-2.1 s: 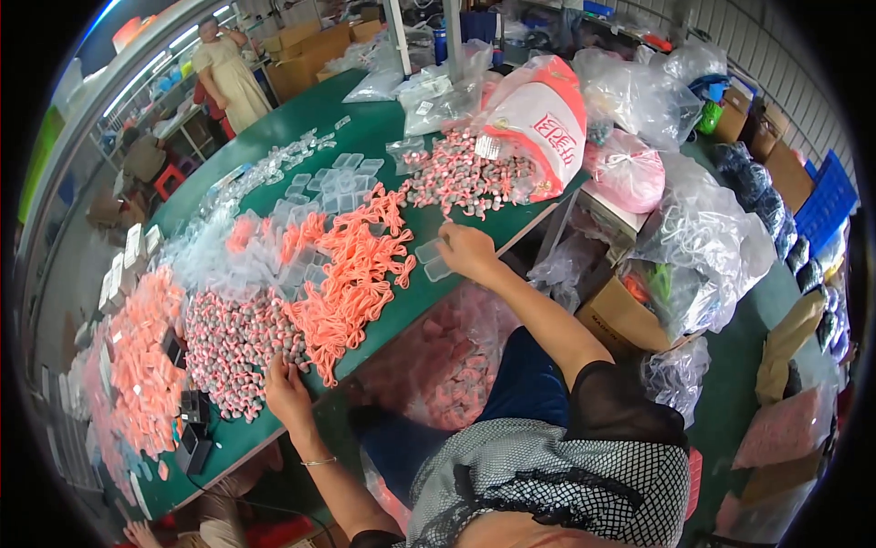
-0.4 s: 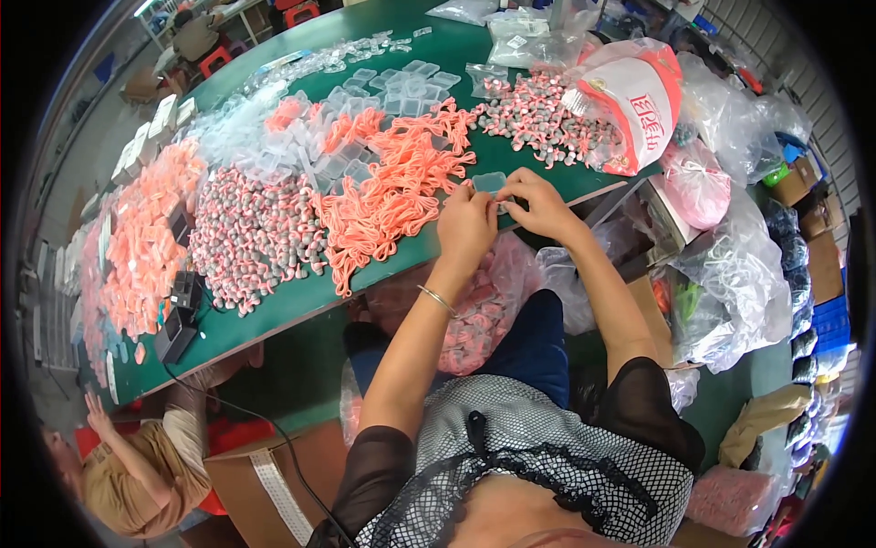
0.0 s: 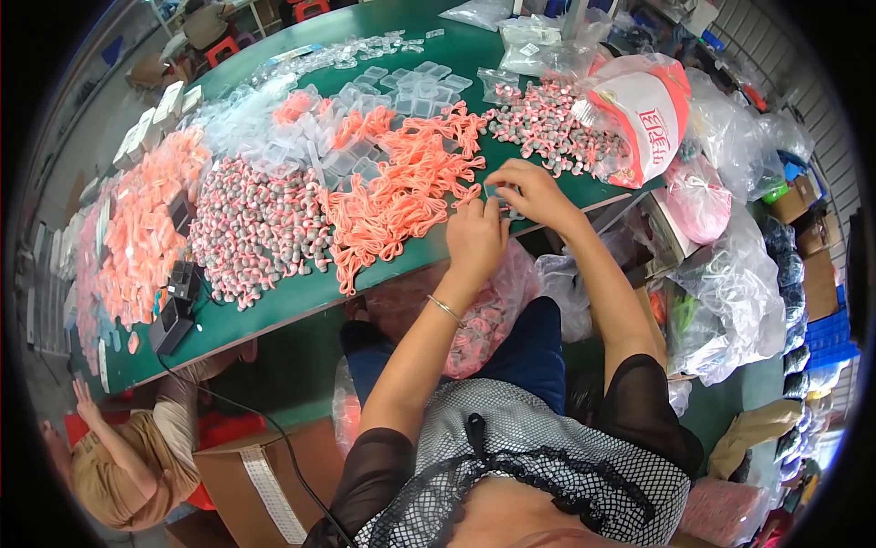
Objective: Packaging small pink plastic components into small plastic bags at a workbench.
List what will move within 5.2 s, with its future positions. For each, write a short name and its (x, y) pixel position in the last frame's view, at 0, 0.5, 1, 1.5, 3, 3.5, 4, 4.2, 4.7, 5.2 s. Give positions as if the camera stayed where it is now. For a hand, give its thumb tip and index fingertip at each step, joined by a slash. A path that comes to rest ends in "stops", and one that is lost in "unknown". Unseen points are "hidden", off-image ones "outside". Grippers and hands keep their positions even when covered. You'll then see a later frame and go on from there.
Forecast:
coiled salmon-pink cord: hidden (473, 190) (500, 201) (507, 209) (507, 211) (503, 213) stops
left hand: (507, 221)/(495, 201) (511, 225)/(495, 205) (510, 226)/(495, 207) (507, 228)/(495, 199) (509, 226)/(492, 187) (493, 217)/(485, 211) (493, 215)/(482, 209) (494, 215)/(485, 214) (495, 222)/(489, 218) (491, 227)/(483, 212)
right hand: (501, 192)/(493, 183) (489, 191)/(490, 184) (514, 202)/(516, 197) (515, 207)/(513, 200) (515, 196)/(516, 185) (516, 211)/(520, 199) (514, 216)/(517, 203) (514, 217)/(517, 204) stops

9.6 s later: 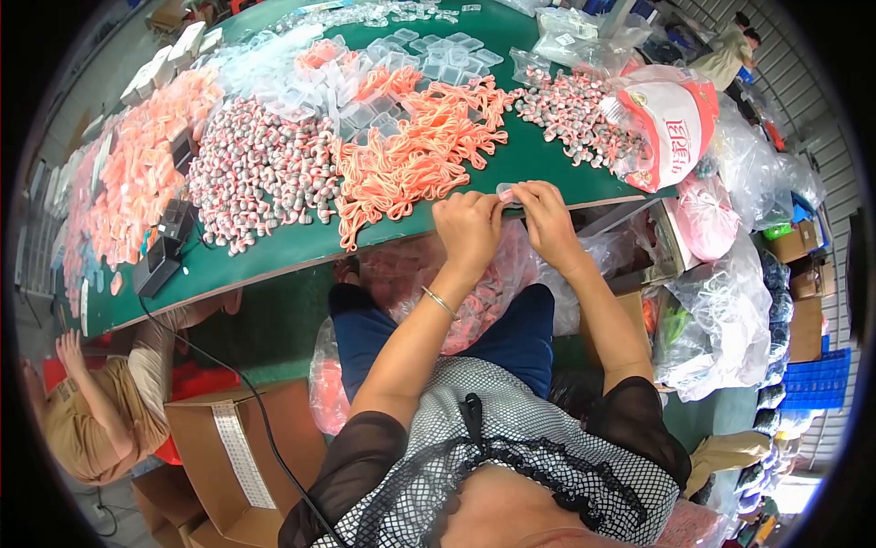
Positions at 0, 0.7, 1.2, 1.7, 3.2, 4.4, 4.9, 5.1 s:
clear hinged plastic case: hidden hidden hidden hidden hidden (515, 122) (517, 181) (517, 181)
left hand: (502, 205)/(497, 202) (506, 189)/(502, 179) (504, 193)/(504, 184) (503, 200)/(507, 190) (465, 292)/(468, 282) (399, 186)/(397, 178) (408, 165)/(407, 152) (324, 180)/(322, 168)
right hand: (528, 208)/(516, 187) (526, 204)/(516, 182) (518, 200)/(517, 183) (519, 204)/(514, 187) (502, 117)/(498, 110) (536, 124)/(533, 119) (557, 162)/(554, 157) (550, 142)/(552, 130)

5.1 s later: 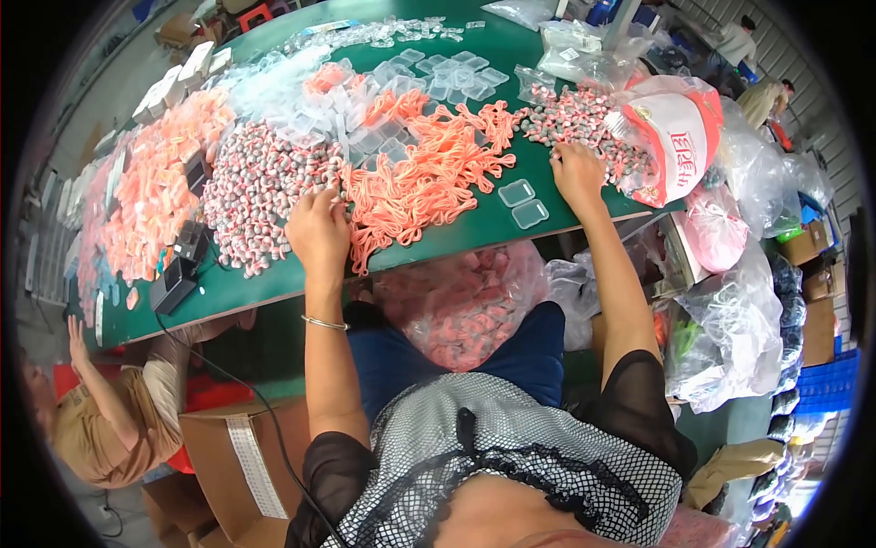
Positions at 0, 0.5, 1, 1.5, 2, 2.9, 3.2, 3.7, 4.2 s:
coiled salmon-pink cord: hidden hidden hidden hidden hidden (506, 154) (526, 165) (523, 204) (523, 209)
pink and grey earplug: hidden hidden (380, 195) (508, 217) (512, 217) (520, 219) (518, 217) hidden hidden
pink and grey earplug: hidden (555, 169) (549, 186) (544, 200) (529, 212) (534, 215) (533, 214) hidden hidden
left hand: (335, 205)/(333, 193) (330, 205)/(328, 198) (378, 200)/(381, 184) (504, 217)/(506, 210) (515, 218)/(515, 211) (521, 230)/(515, 202) (521, 229)/(511, 199) (519, 228)/(510, 186) (521, 229)/(514, 202)
right hand: (557, 160)/(558, 148) (555, 171)/(556, 163) (550, 189)/(549, 179) (544, 201)/(543, 194) (533, 214)/(531, 206) (510, 165)/(505, 149) (534, 171)/(534, 160) (534, 207)/(530, 198) (536, 205)/(533, 200)

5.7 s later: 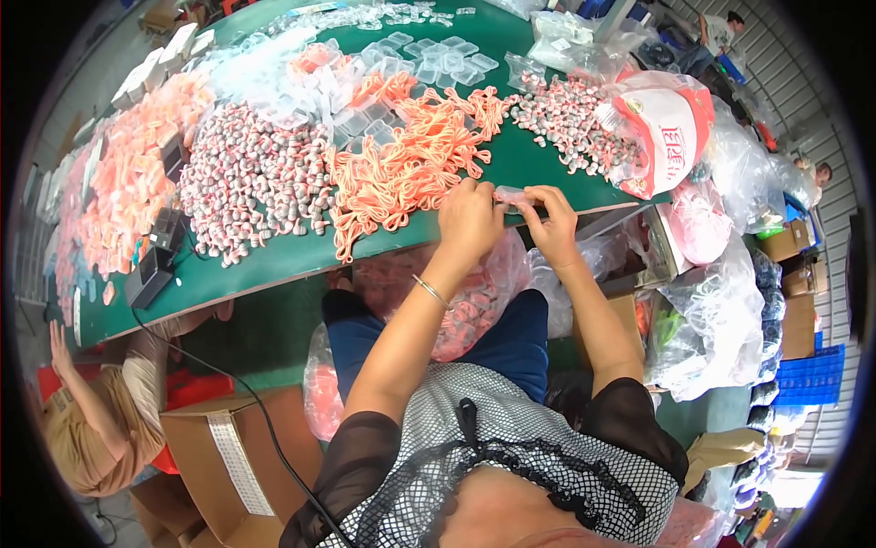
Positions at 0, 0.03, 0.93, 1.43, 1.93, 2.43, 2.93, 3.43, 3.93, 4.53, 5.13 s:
clear hinged plastic case: (509, 197) (509, 197) (509, 198) (510, 196) (508, 196) (508, 199) (507, 203) (510, 223) (511, 239) (490, 252) (472, 279)
left hand: (500, 207)/(489, 186) (499, 206)/(489, 187) (496, 214)/(492, 192) (499, 211)/(494, 187) (500, 209)/(495, 195) (488, 220)/(493, 201) (493, 215)/(493, 184) (499, 234)/(498, 211) (508, 246)/(502, 232) (485, 254)/(482, 248) (466, 269)/(464, 259)
right hand: (519, 203)/(529, 193) (518, 203)/(529, 193) (518, 207)/(528, 198) (519, 203)/(528, 195) (517, 203)/(527, 196) (517, 208)/(526, 199) (515, 214)/(520, 204) (516, 232)/(520, 214) (519, 248)/(521, 232) (494, 259)/(493, 250) (474, 282)/(467, 273)

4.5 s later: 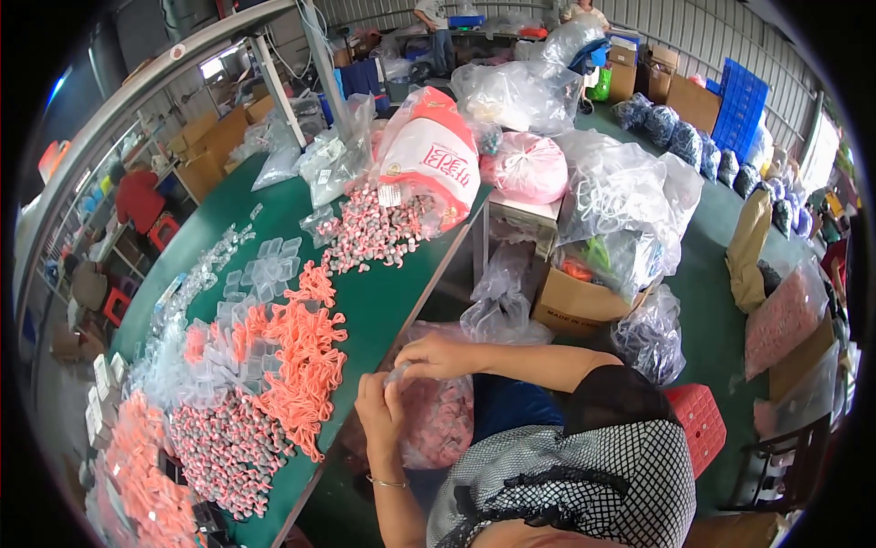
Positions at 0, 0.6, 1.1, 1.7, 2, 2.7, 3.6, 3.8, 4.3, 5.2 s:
clear hinged plastic case: (397, 374) (418, 393) hidden hidden hidden hidden hidden hidden hidden hidden
clear hinged plastic case: hidden hidden hidden hidden hidden (302, 299) (374, 317) stops
pink and grey earplug: hidden hidden hidden hidden hidden hidden hidden hidden (368, 265) (390, 287)
left hand: (391, 380)/(390, 377) (402, 395)/(396, 389) (352, 392)/(348, 386) (327, 391)/(320, 387) (331, 388)/(324, 385) (331, 389)/(323, 385) (272, 417)/(268, 417) (271, 416)/(265, 419) (262, 420)/(256, 424) (374, 347)/(368, 338)
right hand: (404, 376)/(400, 370) (425, 393)/(416, 391) (446, 400)/(440, 395) (327, 352)/(322, 349) (281, 332)/(279, 323) (309, 301)/(302, 291) (386, 335)/(374, 329) (388, 329)/(377, 325) (378, 269)/(372, 266) (391, 288)/(388, 283)

